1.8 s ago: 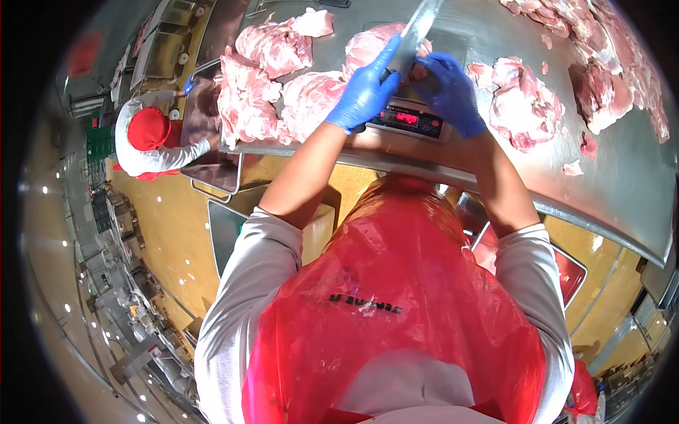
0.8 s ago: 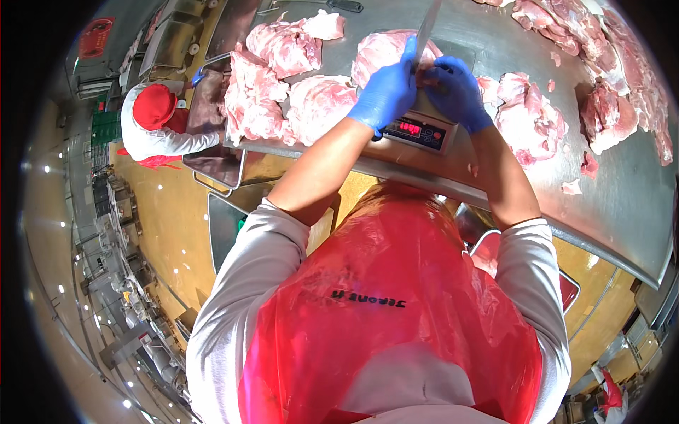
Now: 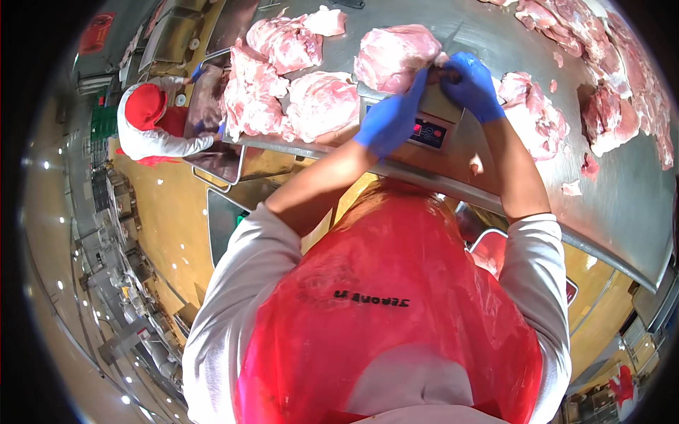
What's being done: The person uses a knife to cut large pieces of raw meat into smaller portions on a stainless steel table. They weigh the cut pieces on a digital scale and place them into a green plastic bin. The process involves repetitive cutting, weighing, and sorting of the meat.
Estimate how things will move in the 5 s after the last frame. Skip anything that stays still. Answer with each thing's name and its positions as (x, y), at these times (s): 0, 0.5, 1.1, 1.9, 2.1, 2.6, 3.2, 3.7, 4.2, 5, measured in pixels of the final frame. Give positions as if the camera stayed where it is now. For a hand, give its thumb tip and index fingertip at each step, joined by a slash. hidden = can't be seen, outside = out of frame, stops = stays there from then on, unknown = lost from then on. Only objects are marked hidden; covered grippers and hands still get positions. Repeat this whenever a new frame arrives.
large knife with black handle: (426, 74) (404, 85) (411, 100) (346, 65) (348, 59) (385, 21) (397, 65) (405, 106) (378, 139) (441, 55)
rounded chunk of raw meat: (395, 57) (393, 57) (403, 61) (403, 61) (403, 61) (409, 67) (404, 70) (399, 64) (398, 58) (398, 57)
small meat trimming: (443, 72) (449, 82) (490, 66) hidden hidden hidden hidden hidden hidden hidden
left hand: (407, 112)/(414, 75) (385, 121)/(395, 76) (379, 140)/(392, 103) (353, 95)/(353, 76) (358, 91)/(358, 70) (387, 44)/(385, 28) (415, 118)/(427, 75) (389, 140)/(398, 101) (340, 188)/(354, 153) (424, 107)/(423, 64)
right hand: (444, 76)/(446, 67) (449, 83)/(449, 71) (490, 68)/(494, 63) (478, 61)/(477, 41) (459, 61)/(455, 38) (444, 80)/(443, 64) (398, 64)/(374, 49) (390, 69)/(385, 58) (406, 54)/(375, 33) (450, 79)/(456, 77)

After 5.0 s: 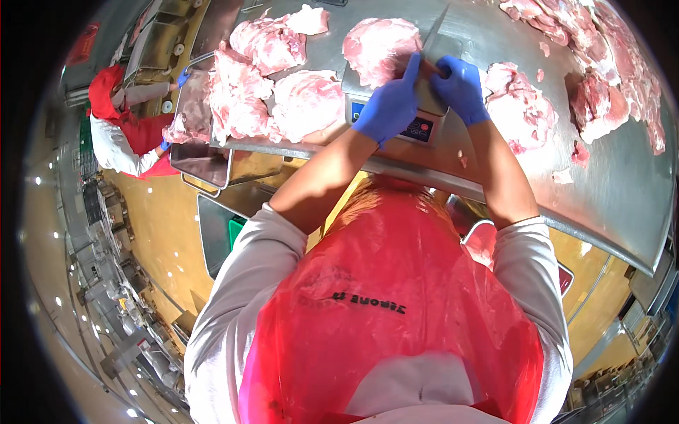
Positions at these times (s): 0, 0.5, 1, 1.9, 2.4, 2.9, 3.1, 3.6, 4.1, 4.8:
large knife with black handle: (426, 48) (387, 103) (282, 71) (304, 128) (245, 297) (264, 228) (258, 217) (266, 106) (342, 28) (318, 48)
rounded chunk of raw meat: (382, 51) (380, 56) (380, 56) (320, 154) (216, 271) (216, 271) (216, 271) (216, 271) hidden hidden
broad slab of raw meat with skin: (308, 104) (308, 104) (308, 104) (308, 104) (308, 104) (317, 98) (307, 92) (331, 39) (396, 63) (408, 68)
small meat trimming: (433, 70) (525, 55) hidden hidden hidden hidden hidden hidden hidden hidden
left hand: (411, 101)/(409, 58) (379, 133)/(374, 88) (293, 102)/(293, 84) (325, 157)/(319, 136) (257, 289)/(252, 287) (283, 242)/(276, 231) (277, 236)/(270, 222) (281, 139)/(285, 104) (348, 54)/(351, 41) (326, 80)/(327, 58)
right hand: (436, 72)/(442, 69) (519, 59)/(524, 59) (607, 105)/(606, 97) (335, 134)/(328, 110) (223, 180)/(214, 171) (317, 79)/(312, 76) (308, 75)/(302, 66) (338, 3)/(337, 5) (435, 46)/(437, 47) (474, 90)/(489, 75)

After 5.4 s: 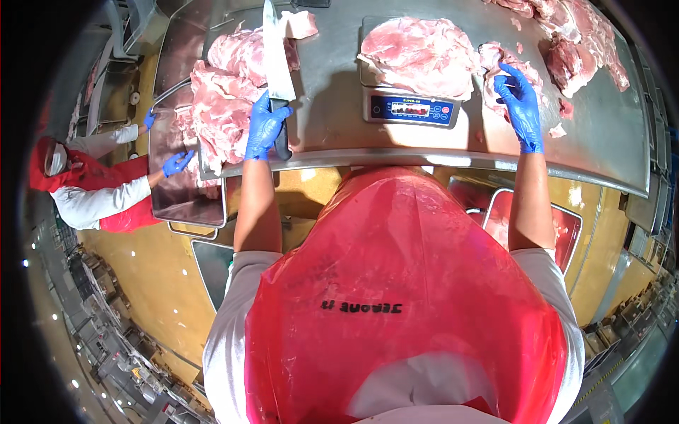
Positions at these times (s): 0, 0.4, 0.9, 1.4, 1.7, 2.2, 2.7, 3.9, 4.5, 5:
large knife with black handle: (279, 79) (288, 95) (375, 74) (384, 57) (389, 30) (393, 39) (387, 40) (438, 68) (440, 75) (422, 69)
broad slab of raw meat with skin: (419, 57) (419, 57) (423, 58) (431, 62) (429, 44) (430, 53) (430, 49) (417, 41) (418, 45) (450, 43)
left hand: (289, 110)/(287, 94) (299, 126)/(296, 106) (383, 115)/(381, 94) (397, 86)/(392, 71) (402, 56)/(395, 44) (403, 68)/(401, 56) (397, 62)/(394, 58) (440, 77)/(431, 43) (447, 87)/(441, 54) (415, 106)/(405, 64)
right hand: (496, 82)/(499, 67) (498, 94)/(499, 78) (435, 43)/(439, 21) (431, 37)/(431, 29) (441, 23)/(447, 18) (450, 33)/(458, 37) (453, 22)/(455, 23) (438, 6)/(443, 6) (419, 7)/outside (491, 5)/outside

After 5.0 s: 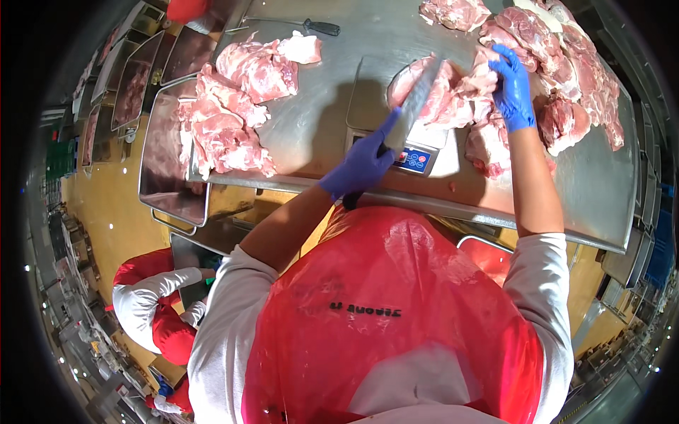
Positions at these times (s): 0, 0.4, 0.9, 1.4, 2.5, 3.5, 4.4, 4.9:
large knife with black handle: (406, 119) (384, 93) (357, 77) (290, 127) (307, 54) (330, 112) (352, 135) (365, 149)
broad slab of raw meat with skin: (440, 95) (432, 108) (409, 134) (349, 160) (340, 105) (321, 114) (361, 116) (375, 137)
strip of raw meat: hidden hidden hidden hidden hidden (356, 117) (340, 148) (448, 161)
left hand: (393, 154)/(392, 111) (392, 122)/(370, 79) (374, 102)/(341, 66) (313, 161)/(284, 135) (320, 74)/(297, 45) (310, 153)/(317, 123) (345, 161)/(358, 143) (328, 160)/(350, 146)
right hand: (492, 61)/(493, 47) (450, 48)/(456, 34) (443, 59)/(448, 52) (365, 121)/(367, 115) (368, 130)/(368, 127) (352, 125)/(364, 117) (339, 150)/(344, 140) (456, 165)/(463, 158)

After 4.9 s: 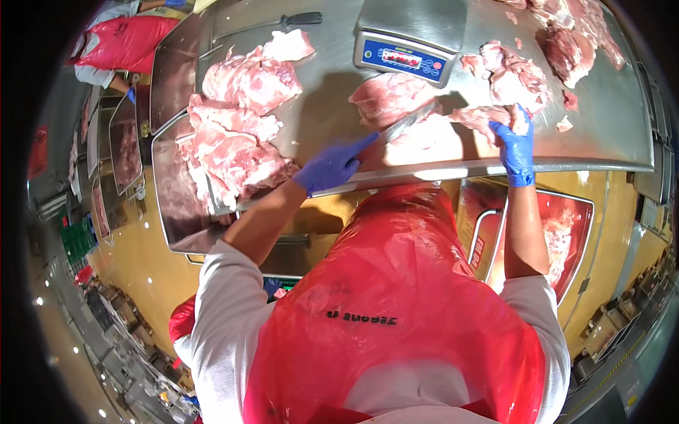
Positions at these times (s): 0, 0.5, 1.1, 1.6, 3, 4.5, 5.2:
large knife with black handle: (395, 129) (458, 109) (407, 134) (387, 128) (424, 111) (375, 152) (365, 124)
broad slab of raw meat with skin: (401, 111) (401, 111) (414, 130) (398, 127) (391, 108) (382, 115) (355, 115)
strip of raw meat: (483, 119) (507, 11) hidden hidden hidden hidden hidden
left hand: (359, 152)/(380, 131) (431, 148)/(436, 111) (391, 171)/(395, 133) (375, 161)/(375, 124) (399, 138)/(420, 117) (372, 178)/(368, 146) (376, 141)/(362, 104)
right hand: (492, 121)/(496, 112) (510, 31)/(507, 16) (438, 134)/(452, 124) (430, 157)/(424, 142) (417, 148)/(421, 135) (410, 121)/(413, 123) (321, 86)/(327, 89)

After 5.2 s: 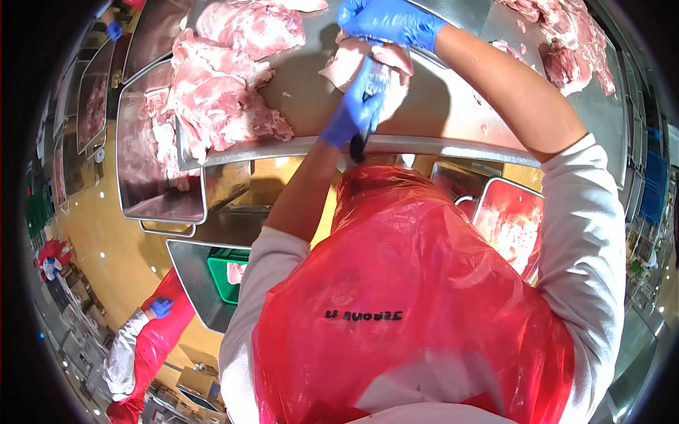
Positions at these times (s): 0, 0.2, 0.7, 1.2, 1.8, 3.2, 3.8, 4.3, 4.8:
large knife with black handle: (371, 85) (375, 100) (354, 97) (341, 51) (373, 83) outside outside outside outside
broad slab of raw meat with skin: (366, 72) (384, 71) (376, 72) (361, 78) (338, 66) (419, 23) outside stops
fatty flap of raw meat: hidden hidden hidden (386, 45) (326, 43) (511, 82) stops
left hand: (380, 104)/(370, 66) (369, 133)/(364, 95) (351, 142)/(337, 101) (342, 70)/(331, 32) (372, 99)/(378, 73) (377, 36)/(373, 12) outside outside outside
right hand: (348, 31)/(354, 35) (394, 15)/(398, 18) (398, 67)/(396, 63) (393, 58)/(398, 41) (346, 50)/(343, 31) (431, 36)/(437, 17) (462, 12)/(458, 10) (521, 6)/outside (482, 4)/outside

